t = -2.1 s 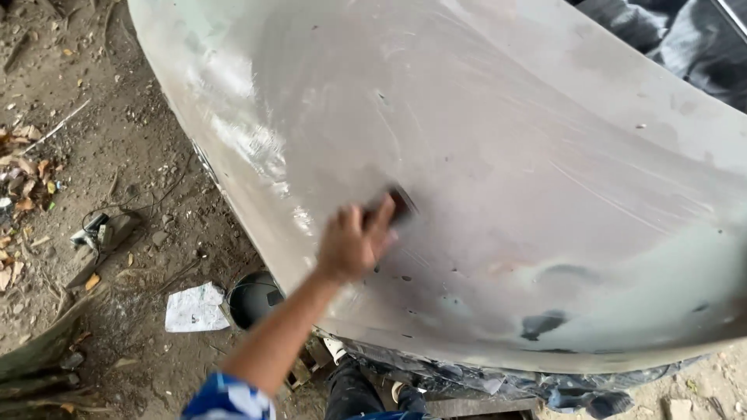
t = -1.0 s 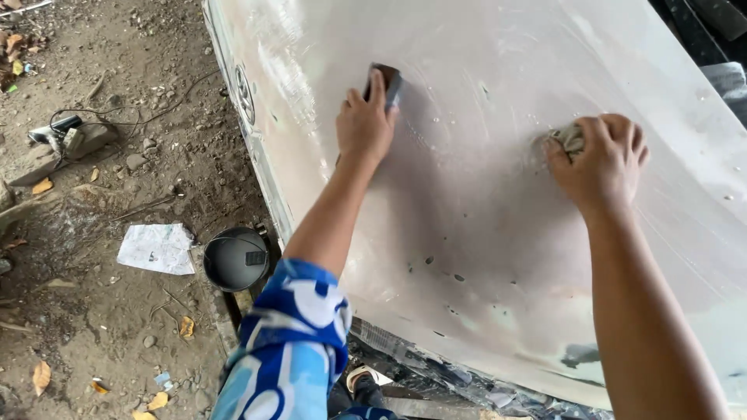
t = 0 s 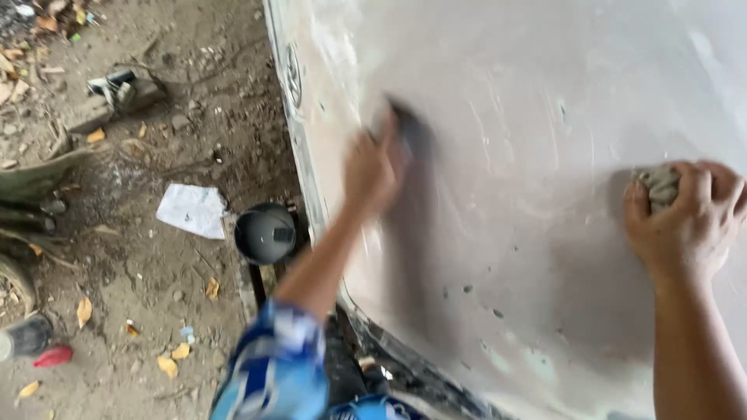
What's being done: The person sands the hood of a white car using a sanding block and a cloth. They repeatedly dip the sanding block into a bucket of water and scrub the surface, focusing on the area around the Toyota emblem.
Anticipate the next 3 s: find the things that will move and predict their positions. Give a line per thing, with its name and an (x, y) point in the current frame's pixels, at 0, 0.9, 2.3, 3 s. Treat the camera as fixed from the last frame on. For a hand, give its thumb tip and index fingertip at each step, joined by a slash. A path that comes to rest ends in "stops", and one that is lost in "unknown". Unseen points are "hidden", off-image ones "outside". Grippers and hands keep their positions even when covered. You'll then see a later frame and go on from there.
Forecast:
wooden sanding block with dark sandpaper: (397, 142) (377, 153) (442, 184) (370, 178)
crumpled grey-beige cloth: (659, 187) (657, 199) (684, 205) (702, 223)
left hand: (413, 176)/(397, 138) (391, 160)/(364, 132) (430, 180)/(412, 147) (389, 180)/(367, 153)
right hand: (649, 208)/(670, 200) (648, 214)/(671, 208) (660, 213)/(696, 203) (679, 228)/(705, 222)

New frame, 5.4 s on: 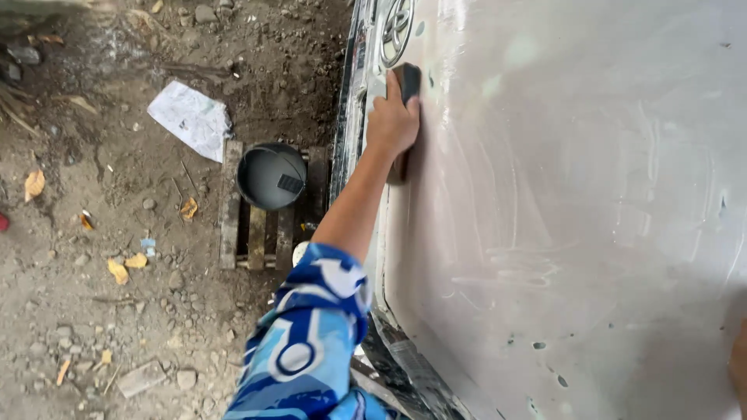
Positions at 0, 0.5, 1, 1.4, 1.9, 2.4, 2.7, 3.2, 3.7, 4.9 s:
wooden sanding block with dark sandpaper: (403, 114) (411, 109) (444, 133) (420, 115) (483, 128) (528, 133) (439, 129) (412, 146) (396, 168) (353, 293)
left hand: (417, 104)/(388, 78) (425, 92)/(397, 59) (454, 138)/(437, 98) (442, 120)/(425, 87) (499, 123)/(482, 77) (532, 142)/(533, 92) (452, 117)/(427, 75) (426, 128)/(396, 95) (409, 158)/(379, 129) (362, 297)/(357, 251)

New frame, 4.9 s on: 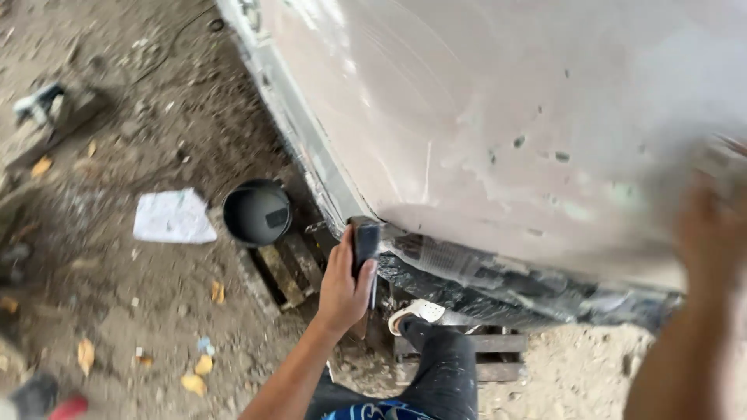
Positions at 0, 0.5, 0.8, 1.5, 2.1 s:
wooden sanding block with dark sandpaper: (363, 262) (295, 269) (282, 275) (251, 288) (304, 239)
crumpled grey-beige cloth: hidden (518, 64) (387, 148) (311, 243) (359, 239)
left hand: (372, 261)/(349, 227) (301, 256)/(285, 232) unknown

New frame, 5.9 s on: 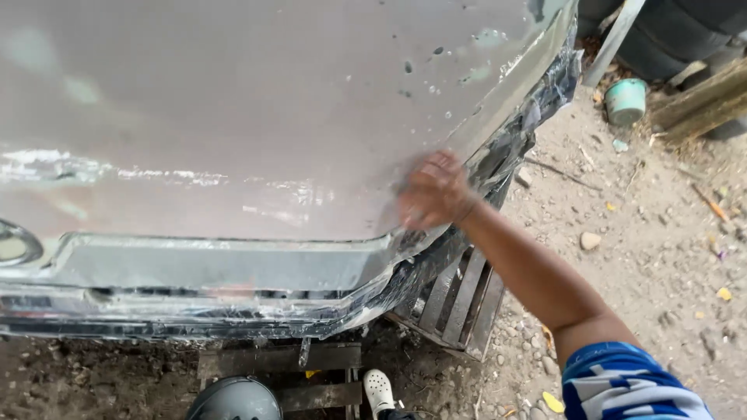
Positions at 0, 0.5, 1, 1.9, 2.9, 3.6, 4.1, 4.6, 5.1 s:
wooden sanding block with dark sandpaper: hidden hidden outside outside outside outside outside outside (237, 264)
crumpled grey-beige cloth: (418, 198) (364, 156) (315, 117) outside outside outside outside outside outside
right hand: (398, 218)/(399, 196) (517, 7)/outside (350, 115)/(349, 105) (335, 386)/(334, 383) outside outside outside outside (226, 254)/(269, 232)

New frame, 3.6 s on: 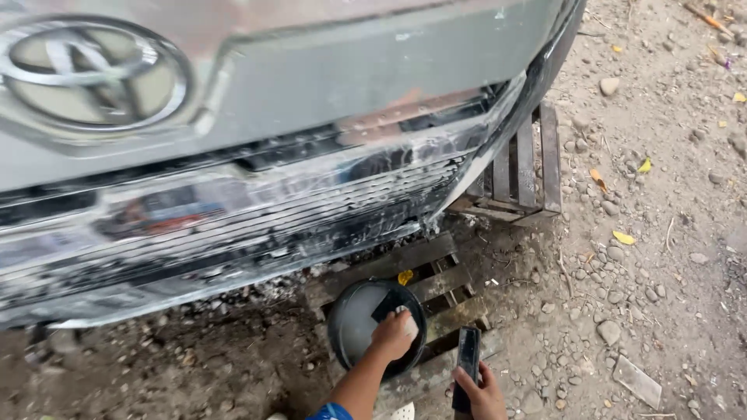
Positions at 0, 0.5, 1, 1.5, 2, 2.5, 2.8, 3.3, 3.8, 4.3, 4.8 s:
wooden sanding block with dark sandpaper: (467, 367) (457, 363) (481, 358) (424, 33) outside outside outside outside outside outside outside
crumpled grey-beige cloth: (407, 324) (397, 316) (375, 298) outside outside outside outside outside outside outside outside
left hand: (409, 337)/(409, 314) (382, 327)/(379, 326) (353, 289)/(368, 268) outside outside outside outside outside outside outside outside
right hand: (459, 369)/(464, 361) (450, 376)/(460, 360) (473, 364)/(480, 355) (404, 31)/outside outside outside outside outside outside outside outside

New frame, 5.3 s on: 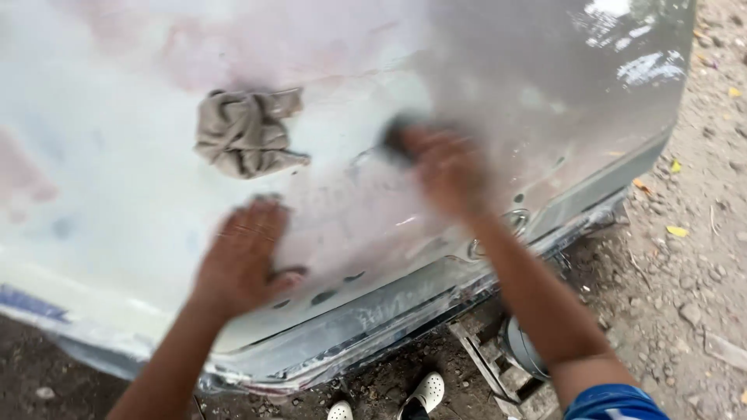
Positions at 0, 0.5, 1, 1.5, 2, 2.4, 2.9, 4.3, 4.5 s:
wooden sanding block with dark sandpaper: (420, 152) (444, 133) (425, 160) (363, 181) (252, 223) (279, 188) (237, 207) (244, 273) (372, 186)
crumpled grey-beige cloth: (247, 133) (247, 133) (285, 86) (277, 86) stops
left hand: (304, 281)/(288, 213) (245, 234)/(203, 164) (291, 84)/(292, 67) (204, 217)/(147, 171) (139, 222)/(99, 178) (127, 228)/(101, 192) (127, 192)/(119, 155) (131, 202)/(110, 160) (134, 204)/(111, 159)
right hand: (420, 165)/(420, 134) (433, 144)/(447, 101) (425, 179)/(434, 142) (363, 197)/(362, 157) (254, 238)/(241, 197) (282, 204)/(273, 168) (238, 235)/(220, 186) (247, 261)/(260, 235) (356, 204)/(357, 168)

